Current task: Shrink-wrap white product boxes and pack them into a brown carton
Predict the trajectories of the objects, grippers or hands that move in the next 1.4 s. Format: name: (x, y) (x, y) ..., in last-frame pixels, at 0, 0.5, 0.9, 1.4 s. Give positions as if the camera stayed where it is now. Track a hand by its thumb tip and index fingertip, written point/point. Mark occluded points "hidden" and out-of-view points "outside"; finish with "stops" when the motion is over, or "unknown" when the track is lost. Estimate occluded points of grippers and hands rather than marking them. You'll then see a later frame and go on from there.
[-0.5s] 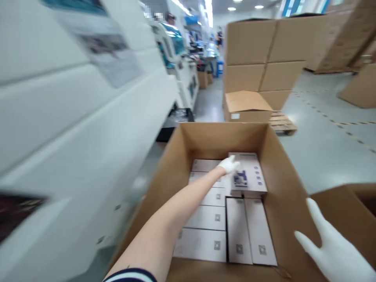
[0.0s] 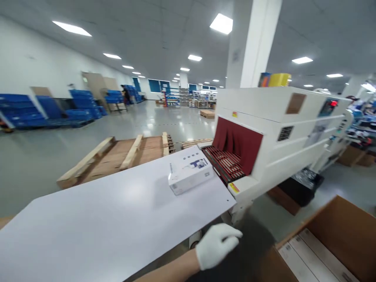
white shrink-wrapped product box: (190, 172) (171, 166) (128, 188) (127, 199)
left hand: (234, 236)/(238, 233) (166, 187)/(166, 184) (132, 173)/(130, 180) (135, 183)/(135, 173)

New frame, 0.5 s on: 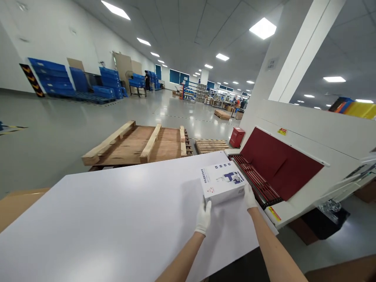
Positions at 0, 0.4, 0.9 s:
white shrink-wrapped product box: (223, 182) (200, 209) (196, 220)
left hand: (209, 201)/(206, 195) (185, 182)/(178, 186) (192, 196)/(183, 179)
right hand: (247, 184)/(245, 184) (224, 203)/(224, 206) (225, 202)/(232, 190)

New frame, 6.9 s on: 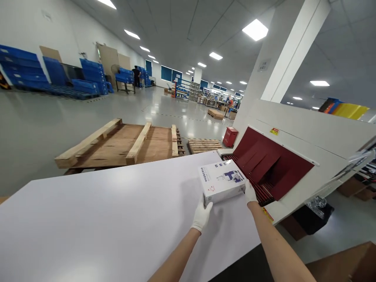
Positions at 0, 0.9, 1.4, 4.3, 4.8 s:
white shrink-wrapped product box: (222, 181) (183, 226) (185, 228) hidden outside
left hand: (210, 201)/(204, 192) (155, 203)/(150, 197) (167, 213)/(147, 201) unknown

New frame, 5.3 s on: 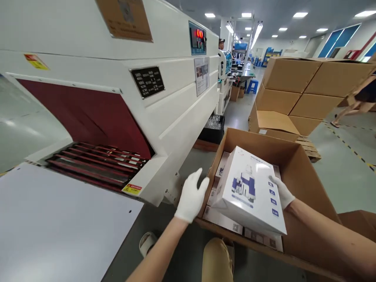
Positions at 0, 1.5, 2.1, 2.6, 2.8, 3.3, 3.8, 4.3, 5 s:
white shrink-wrapped product box: hidden (99, 157) (99, 157) (99, 157) (100, 172) (50, 244) (43, 275) (32, 278) outside
left hand: (209, 175)/(204, 165) (203, 189)/(203, 184) outside outside outside unknown

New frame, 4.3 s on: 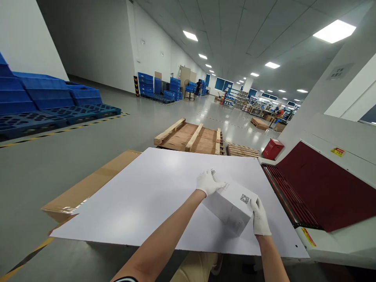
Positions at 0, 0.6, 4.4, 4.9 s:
left hand: (225, 184)/(212, 173) (210, 173)/(211, 176) outside outside

